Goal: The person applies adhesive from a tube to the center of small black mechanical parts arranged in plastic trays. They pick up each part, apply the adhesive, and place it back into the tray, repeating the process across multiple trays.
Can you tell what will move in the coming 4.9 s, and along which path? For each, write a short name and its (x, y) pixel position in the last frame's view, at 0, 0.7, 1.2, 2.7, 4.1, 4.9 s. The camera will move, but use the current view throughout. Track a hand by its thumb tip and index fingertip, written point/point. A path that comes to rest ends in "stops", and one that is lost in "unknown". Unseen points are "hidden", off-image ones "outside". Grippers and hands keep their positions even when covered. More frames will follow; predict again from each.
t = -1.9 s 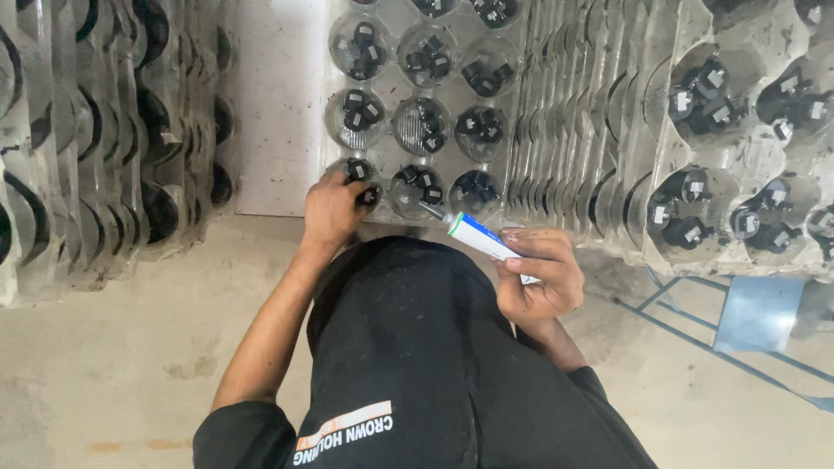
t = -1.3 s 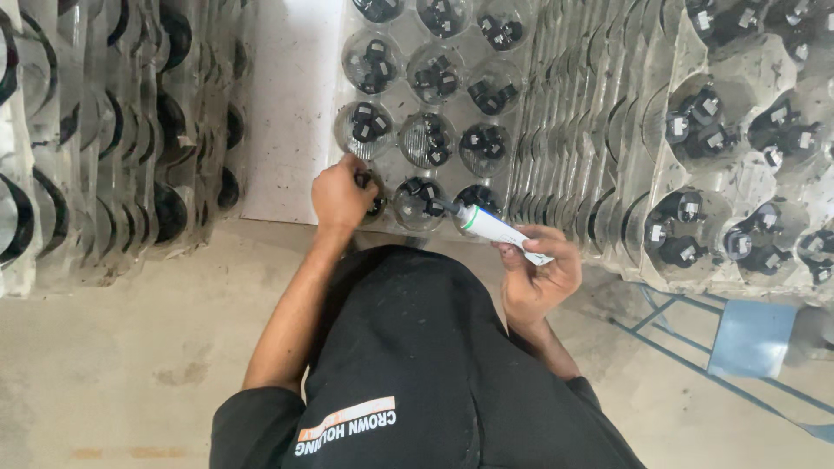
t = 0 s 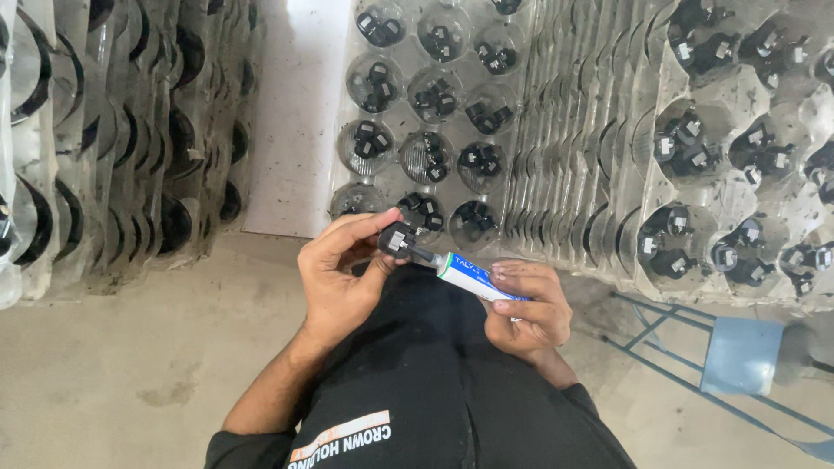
white and blue adhesive tube: (474, 279) (479, 284) (485, 277) (493, 269) (486, 245) (480, 290)
small black part with metal tab: (397, 240) (401, 239) (413, 244) (357, 194) hidden (355, 194)
small black part with metal tab: (365, 150) (365, 150) (365, 150) (365, 150) (388, 199) (396, 240)
left hand: (393, 249)/(395, 213) (401, 254)/(400, 214) (417, 259)/(411, 219) (340, 199)/(359, 184) (395, 214)/(372, 190) (399, 247)/(395, 213)
right hand: (494, 284)/(502, 299) (498, 296)/(506, 307) (505, 294)/(510, 305) (504, 276)/(525, 291) (494, 260)/(516, 255) (483, 294)/(512, 311)

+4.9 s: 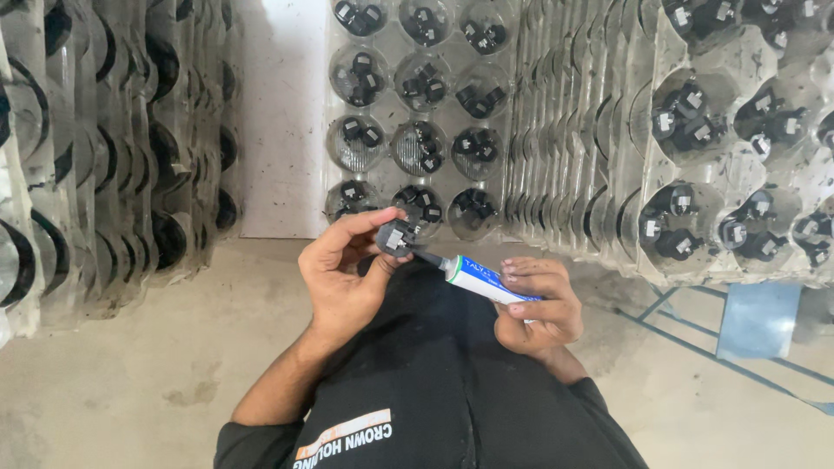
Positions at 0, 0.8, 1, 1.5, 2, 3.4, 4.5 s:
white and blue adhesive tube: (485, 281) (480, 281) (480, 282) (489, 279) (488, 277) (491, 257) (416, 287)
small black part with metal tab: (395, 238) (400, 233) (400, 233) (420, 243) (421, 246) (357, 159) (357, 159)
small black part with metal tab: (351, 128) (351, 128) (351, 128) (351, 128) (351, 128) (353, 130) (317, 243)
left hand: (399, 245)/(391, 211) (406, 247)/(399, 207) (407, 246)/(397, 206) (422, 261)/(424, 222) (410, 260)/(426, 228) (351, 155)/(365, 129) (340, 252)/(326, 215)
right hand: (488, 286)/(518, 302) (490, 294)/(505, 304) (485, 320)/(505, 305) (504, 294)/(516, 306) (506, 288)/(513, 302) (499, 262)/(521, 279) (423, 291)/(449, 306)

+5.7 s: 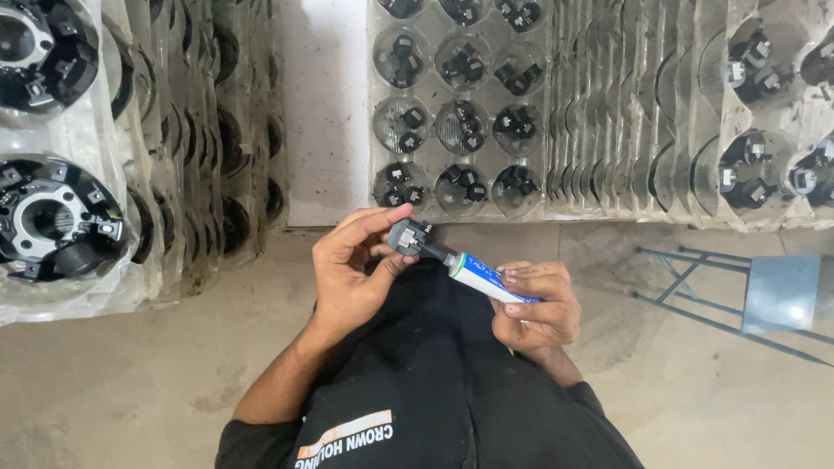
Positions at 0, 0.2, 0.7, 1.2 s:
left hand: (409, 253)/(407, 209) (406, 254)/(403, 211) (417, 257)/(411, 216) (406, 264)/(418, 225)
right hand: (505, 283)/(514, 300) (501, 283)/(513, 301) (497, 272)/(520, 293) (495, 268)/(507, 289)

